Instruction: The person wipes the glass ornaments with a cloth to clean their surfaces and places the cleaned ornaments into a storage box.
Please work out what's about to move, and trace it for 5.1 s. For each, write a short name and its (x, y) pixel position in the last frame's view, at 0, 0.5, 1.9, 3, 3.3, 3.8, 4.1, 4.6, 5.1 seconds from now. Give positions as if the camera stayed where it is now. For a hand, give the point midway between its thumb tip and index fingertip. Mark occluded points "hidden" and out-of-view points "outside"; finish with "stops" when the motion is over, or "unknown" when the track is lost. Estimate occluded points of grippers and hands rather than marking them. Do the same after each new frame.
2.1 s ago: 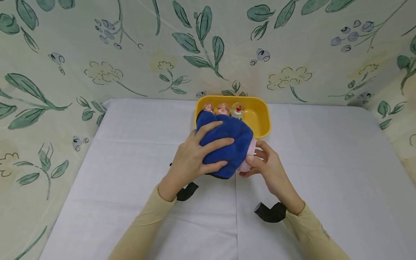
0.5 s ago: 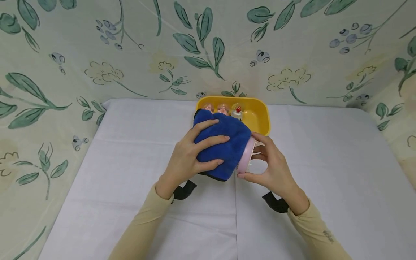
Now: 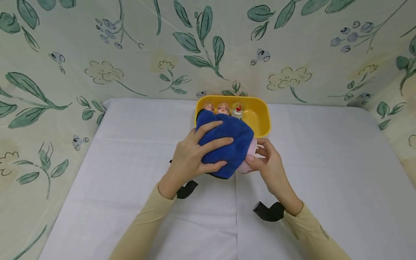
large glass snow globe with pink base: (241, 153) (239, 152) (242, 153) (237, 168) (237, 172) (246, 161) (251, 151) stops
left hand: (234, 153) (229, 148) (232, 150) (228, 152) (233, 152) (231, 151) (225, 146) (228, 145) (233, 148)
right hand: (250, 148) (246, 154) (247, 152) (240, 157) (235, 165) (243, 153) (254, 147) (256, 148) (253, 150)

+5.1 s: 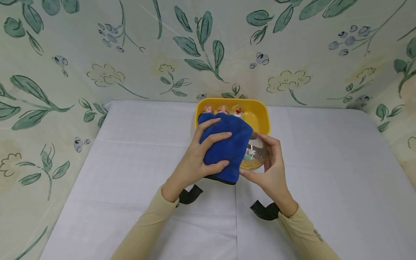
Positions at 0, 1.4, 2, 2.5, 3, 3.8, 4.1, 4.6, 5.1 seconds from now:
blue cleaning cloth: (224, 147) (220, 148) (218, 146) (219, 148) (219, 148) (219, 145) (219, 147) (220, 148) (215, 144)
large glass snow globe with pink base: (248, 152) (244, 150) (239, 153) (241, 154) (239, 154) (238, 154) (238, 155) (240, 154) (235, 152)
left hand: (232, 149) (230, 151) (225, 147) (227, 150) (226, 150) (227, 149) (226, 149) (229, 151) (222, 145)
right hand: (252, 151) (246, 149) (244, 152) (242, 151) (243, 155) (241, 155) (242, 156) (242, 152) (239, 155)

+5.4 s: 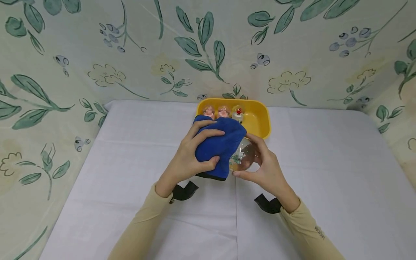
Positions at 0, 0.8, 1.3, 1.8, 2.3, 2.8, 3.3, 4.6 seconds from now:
blue cleaning cloth: (218, 146) (217, 145) (221, 150) (224, 148) stops
large glass snow globe with pink base: (237, 154) (236, 151) (241, 155) (244, 154) (243, 159) (242, 156) stops
left hand: (224, 147) (225, 145) (229, 151) (232, 152) (230, 149) (231, 150) (236, 157) (234, 153)
right hand: (242, 153) (243, 152) (245, 155) (246, 151) (243, 160) (246, 155) (249, 148) (246, 150)

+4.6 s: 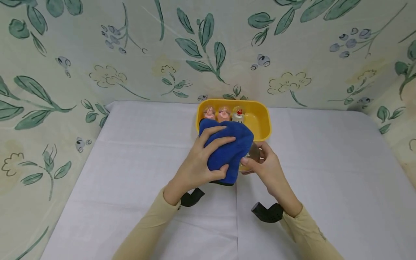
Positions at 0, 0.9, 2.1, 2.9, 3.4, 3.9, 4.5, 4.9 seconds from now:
blue cleaning cloth: (225, 150) (224, 148) (225, 150) (219, 146) (224, 144) (221, 147) (208, 157) (203, 166)
large glass snow globe with pink base: (245, 155) (244, 153) (246, 152) (244, 153) (250, 147) (253, 147) (253, 146) (256, 141)
left hand: (235, 153) (233, 150) (235, 153) (227, 144) (235, 148) (231, 151) (217, 160) (211, 167)
right hand: (246, 151) (248, 153) (251, 152) (253, 154) (255, 148) (260, 144) (264, 142) (265, 136)

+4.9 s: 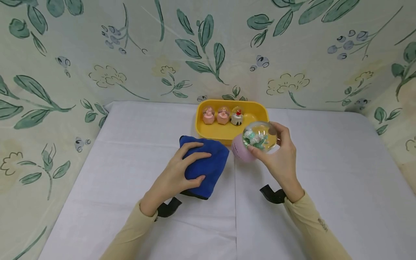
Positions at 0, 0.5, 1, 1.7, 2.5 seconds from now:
blue cleaning cloth: (203, 166) (202, 174) (200, 178) stops
large glass snow globe with pink base: (255, 141) (258, 134) (257, 129) (257, 121) (253, 120)
left hand: (211, 167) (212, 177) (217, 180) (217, 179) unknown
right hand: (264, 136) (266, 129) (265, 124) (265, 114) (259, 113)

